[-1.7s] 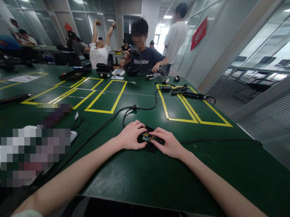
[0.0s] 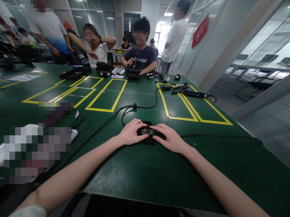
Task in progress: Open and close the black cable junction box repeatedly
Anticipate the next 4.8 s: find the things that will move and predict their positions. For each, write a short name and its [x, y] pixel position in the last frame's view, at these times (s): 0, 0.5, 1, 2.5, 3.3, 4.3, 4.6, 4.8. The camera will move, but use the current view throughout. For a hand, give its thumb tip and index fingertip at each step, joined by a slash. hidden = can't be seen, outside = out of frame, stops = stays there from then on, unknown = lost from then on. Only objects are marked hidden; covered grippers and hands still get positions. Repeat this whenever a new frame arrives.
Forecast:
left hand: [148, 136]/[148, 128] [135, 131]/[133, 129] [135, 131]/[132, 131] [140, 134]/[138, 134] [141, 131]/[139, 131] [142, 131]/[144, 132] [143, 131]/[142, 134] [143, 131]/[142, 134]
right hand: [153, 136]/[148, 129] [160, 136]/[155, 133] [161, 129]/[159, 132] [157, 132]/[154, 135] [157, 136]/[153, 139] [154, 130]/[154, 125] stops

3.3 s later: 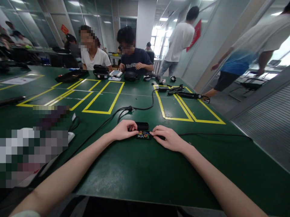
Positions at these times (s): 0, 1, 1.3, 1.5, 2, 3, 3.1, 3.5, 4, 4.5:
black junction box lid: [142, 126] [144, 126] [145, 127] [145, 127] [145, 130] [147, 133] [147, 134] [147, 132] [147, 132] [146, 134]
left hand: [138, 133]/[136, 132] [139, 132]/[141, 133] [140, 132]/[139, 135] [140, 132]/[139, 135] [138, 133]/[132, 134] [140, 140]/[144, 133] [140, 139]/[144, 133] [141, 138]/[145, 131] [140, 136]/[145, 130] [144, 139]/[145, 133]
right hand: [154, 136]/[150, 139] [151, 131]/[151, 126] [152, 130]/[149, 125] [152, 129]/[150, 126] [152, 132]/[151, 130] [152, 139]/[154, 137] [152, 140]/[154, 138] [151, 139]/[150, 134] [148, 139]/[146, 131] [148, 138]/[144, 132]

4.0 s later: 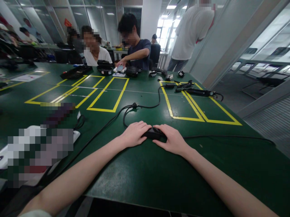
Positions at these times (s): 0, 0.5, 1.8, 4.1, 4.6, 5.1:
black cable junction box with circuit board: [154, 134] [152, 136] [162, 135] [216, 121] [218, 121] [216, 121]
black junction box lid: [154, 131] [152, 134] [162, 133] hidden hidden hidden
left hand: [145, 136]/[151, 129] [150, 139]/[150, 133] [155, 140]/[160, 128] [152, 146]/[154, 139] stops
right hand: [154, 139]/[152, 131] [155, 138]/[150, 132] [162, 138]/[169, 135] [210, 121]/[212, 119] [211, 121]/[213, 118] [209, 122]/[211, 122]

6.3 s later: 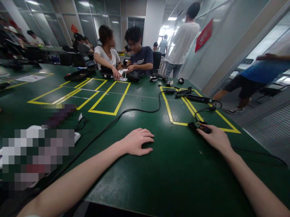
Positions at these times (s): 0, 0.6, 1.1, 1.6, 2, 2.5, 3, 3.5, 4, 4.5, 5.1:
black cable junction box with circuit board: [201, 127] [152, 152] [153, 147] [153, 144] [152, 144] [153, 140] [153, 142] [151, 147] [153, 146] stops
black junction box lid: [192, 126] [175, 130] [155, 134] [154, 135] [153, 135] [152, 131] stops
left hand: [152, 150]/[155, 144] [156, 162]/[149, 148] [156, 158]/[157, 138] [155, 152]/[150, 142] [155, 146]/[148, 141] [148, 136]/[145, 138] [147, 132]/[139, 139] [146, 135]/[137, 142] [146, 135]/[138, 142] [146, 136]/[139, 143] [146, 134]/[145, 132]
right hand: [193, 129]/[196, 127] [155, 156]/[148, 149] [157, 148]/[152, 142] [158, 146]/[154, 141] [158, 148]/[154, 142] [159, 141]/[157, 135] [163, 141]/[163, 145] [160, 144]/[160, 147] [161, 141]/[162, 146] [161, 142]/[164, 150] [161, 141]/[160, 137]

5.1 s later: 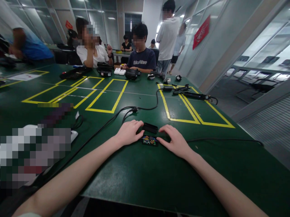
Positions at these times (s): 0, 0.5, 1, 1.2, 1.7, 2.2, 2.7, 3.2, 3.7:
black junction box lid: [150, 128] [151, 131] [150, 131] [150, 133] [148, 138] [149, 139] [153, 137] stops
left hand: [143, 131]/[143, 129] [146, 133]/[143, 135] [144, 134]/[145, 129] [141, 132]/[145, 130] [139, 127]/[141, 132] [148, 149]/[145, 138] [149, 144]/[151, 135] [150, 144]/[149, 137] [151, 144]/[148, 137]
right hand: [158, 137]/[157, 133] [158, 136]/[153, 136] [158, 135]/[157, 131] [158, 135]/[155, 130] [156, 143]/[155, 141] [156, 144]/[155, 141] [155, 144]/[154, 138] [154, 143]/[150, 138] [153, 143]/[150, 137]

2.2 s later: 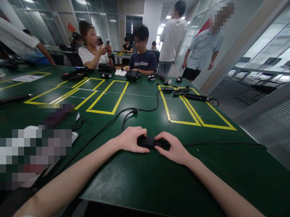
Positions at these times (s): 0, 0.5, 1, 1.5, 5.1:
black cable junction box with circuit board: [150, 143] [153, 141] [153, 141] [153, 142] [207, 123]
left hand: [149, 151]/[146, 140] [150, 146]/[151, 136] [150, 145]/[150, 139] [152, 146]/[148, 139] [154, 151]/[153, 146]
right hand: [157, 146]/[156, 143] [156, 146]/[154, 140] [155, 144]/[151, 140] [153, 145]/[150, 139] [202, 123]/[208, 121]

